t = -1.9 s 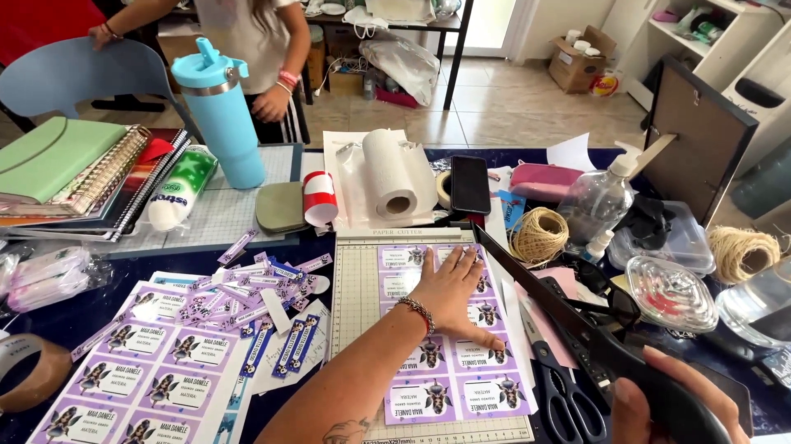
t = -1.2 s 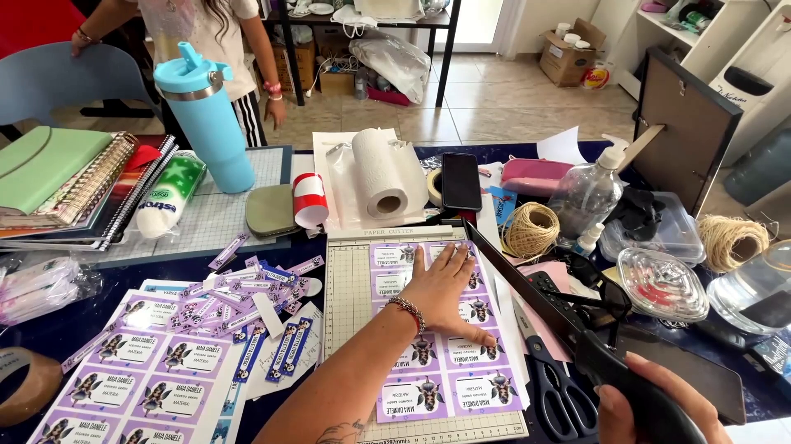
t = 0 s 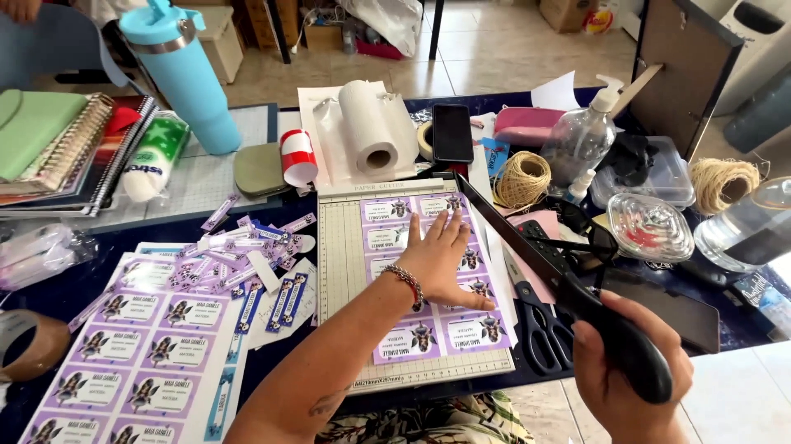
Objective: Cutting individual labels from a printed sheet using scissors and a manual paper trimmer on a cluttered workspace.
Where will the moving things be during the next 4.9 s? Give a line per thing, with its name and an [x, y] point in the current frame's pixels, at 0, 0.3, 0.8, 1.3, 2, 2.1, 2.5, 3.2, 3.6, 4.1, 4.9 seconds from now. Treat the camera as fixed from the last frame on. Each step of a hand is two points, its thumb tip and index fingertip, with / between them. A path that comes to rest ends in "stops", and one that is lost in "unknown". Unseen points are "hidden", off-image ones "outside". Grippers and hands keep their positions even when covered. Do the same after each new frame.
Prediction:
purple printed label sheet: [430, 279] [432, 276] [435, 277] [432, 280] [430, 281] [430, 281] [387, 305] [398, 311] [418, 316] [428, 294] [430, 284]
paper trimmer's black blade arm: [546, 271] [549, 269] [522, 308] [522, 313] [521, 307] [523, 304] [529, 299] [515, 295] [515, 295] [515, 298] [512, 289]
left hand: [493, 310]/[468, 228] [494, 321]/[469, 234] [499, 325]/[471, 233] [500, 326]/[470, 234] [498, 328]/[469, 234] [497, 327]/[468, 235] [451, 298]/[416, 262] [478, 333]/[456, 270] [472, 356]/[461, 276] [491, 346]/[469, 254] [496, 329]/[471, 241]
right hand: [582, 324]/[611, 301] [577, 320]/[607, 295] [542, 391]/[566, 374] [537, 424]/[578, 356] [551, 403]/[566, 370] [558, 398]/[572, 365] [561, 377]/[589, 346] [506, 313]/[516, 281] [545, 284]/[539, 271] [530, 409]/[543, 352] [558, 371]/[565, 342]

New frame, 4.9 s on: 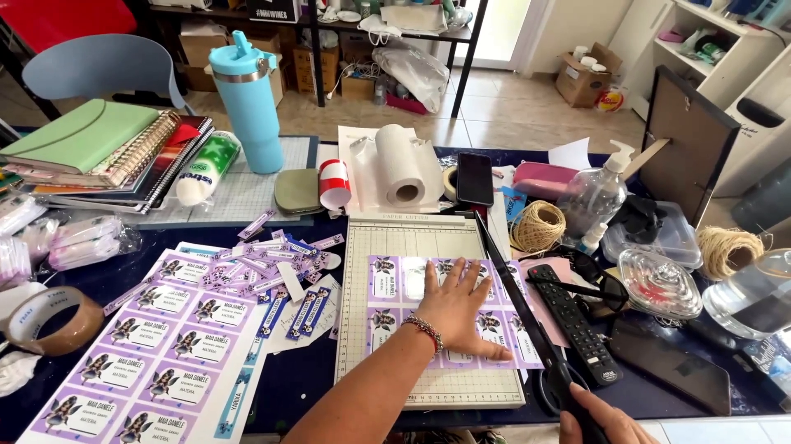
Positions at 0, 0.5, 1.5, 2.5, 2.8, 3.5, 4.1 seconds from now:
paper trimmer's black blade arm: [529, 323] [527, 325] [525, 324] [534, 336] [533, 337] [532, 338] [526, 350]
right hand: [571, 410]/[578, 382] [564, 414]/[575, 389] [563, 418]/[573, 393] [563, 423]/[576, 401] [563, 423]/[577, 401] [562, 425]/[576, 403] [548, 437]/[563, 420]

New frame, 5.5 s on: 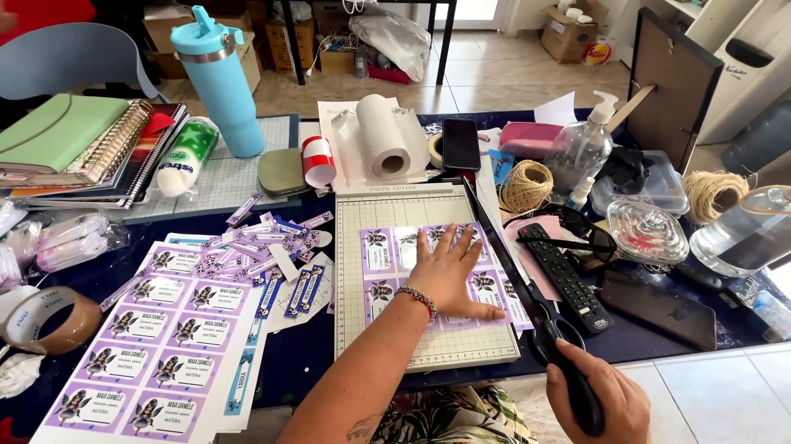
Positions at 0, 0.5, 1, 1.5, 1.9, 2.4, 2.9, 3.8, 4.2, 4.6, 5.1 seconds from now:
purple printed label sheet: [442, 276] [441, 277] [441, 277] [441, 277] [442, 277] [443, 278] [442, 281] [460, 275] stops
paper trimmer's black blade arm: [522, 294] [520, 294] [521, 295] [521, 295] [520, 294] [523, 297] [513, 313] [530, 287] [525, 287] stops
left hand: [505, 319]/[482, 240] [506, 317]/[482, 239] [505, 317]/[481, 239] [505, 318]/[481, 239] [504, 318]/[482, 239] [504, 320]/[482, 240] [507, 323]/[479, 240] [505, 306]/[476, 238] stops
right hand: [554, 365]/[564, 346] [552, 365]/[564, 346] [552, 368]/[564, 347] [553, 368]/[562, 347] [551, 369]/[563, 347] [552, 374]/[564, 350] [532, 397]/[546, 384] [570, 348]/[575, 331] [562, 355]/[567, 337] [558, 358]/[565, 344] [559, 359]/[566, 344]

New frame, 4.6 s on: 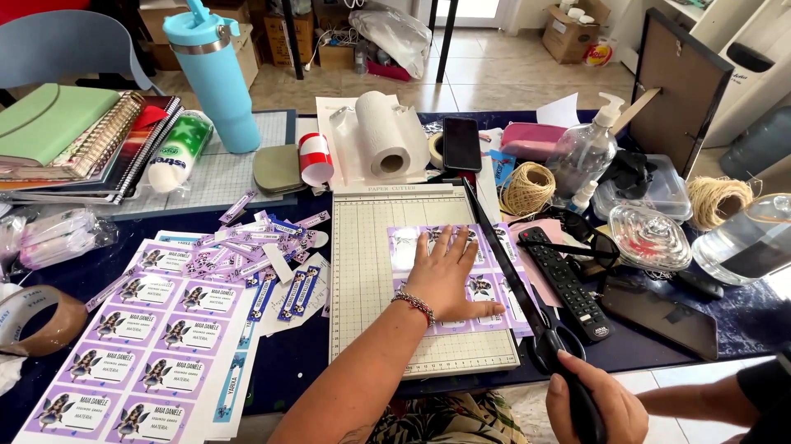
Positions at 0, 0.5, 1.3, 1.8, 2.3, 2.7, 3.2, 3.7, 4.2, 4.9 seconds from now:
paper trimmer's black blade arm: [523, 298] [522, 298] [523, 300] [524, 301] [513, 311] [533, 298] stops
right hand: [559, 372]/[566, 357] [559, 372]/[567, 357] [560, 375]/[567, 358] [559, 380]/[569, 360] [534, 402]/[544, 391] [566, 366]/[576, 346] [561, 370]/[573, 350] [560, 372]/[571, 354] stops

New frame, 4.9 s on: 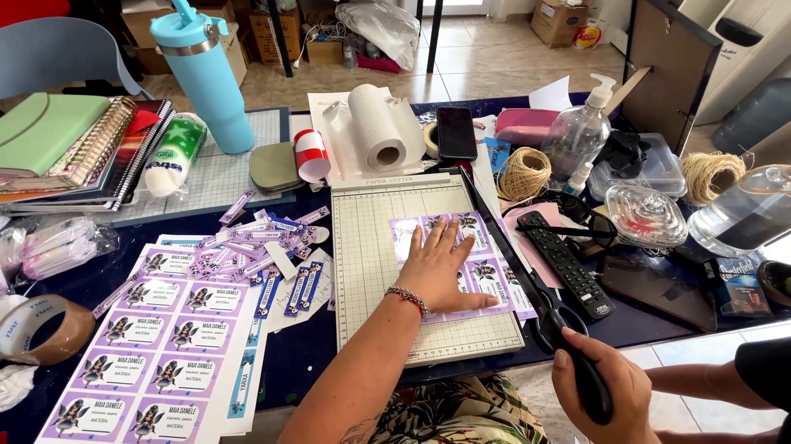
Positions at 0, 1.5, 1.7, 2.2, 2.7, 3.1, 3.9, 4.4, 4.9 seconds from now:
purple printed label sheet: [460, 266] [466, 268] [475, 266] [474, 264] [473, 263] [475, 262] [477, 263] [471, 264] [467, 260]
paper trimmer's black blade arm: [524, 280] [540, 274] [535, 275] [526, 278] [524, 280] [525, 280] [527, 281] [518, 291] [530, 278]
left hand: [495, 302]/[474, 236] [472, 305]/[452, 238] [491, 302]/[468, 235] [500, 297]/[474, 231] stops
right hand: [560, 357]/[572, 336] [580, 331]/[586, 314] [579, 332]/[583, 317] [565, 343]/[571, 327] [561, 346]/[566, 331] [560, 348]/[568, 334] [562, 355]/[571, 336] [549, 369]/[558, 359] [566, 342]/[576, 325]

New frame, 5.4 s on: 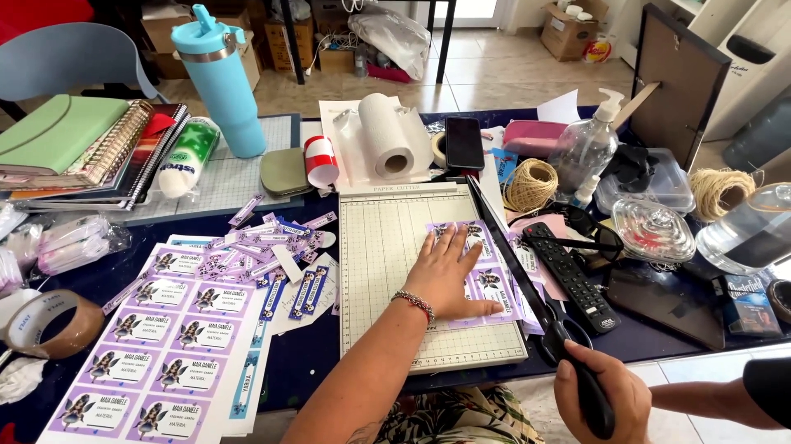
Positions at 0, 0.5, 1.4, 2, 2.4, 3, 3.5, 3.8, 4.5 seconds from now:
right hand: [565, 363]/[572, 347] [566, 366]/[574, 350] [557, 381]/[567, 368] [573, 356]/[582, 341] [567, 362]/[571, 350] [563, 368]/[570, 355] [563, 369]/[570, 355] [560, 373]/[569, 360] [556, 382]/[569, 367]

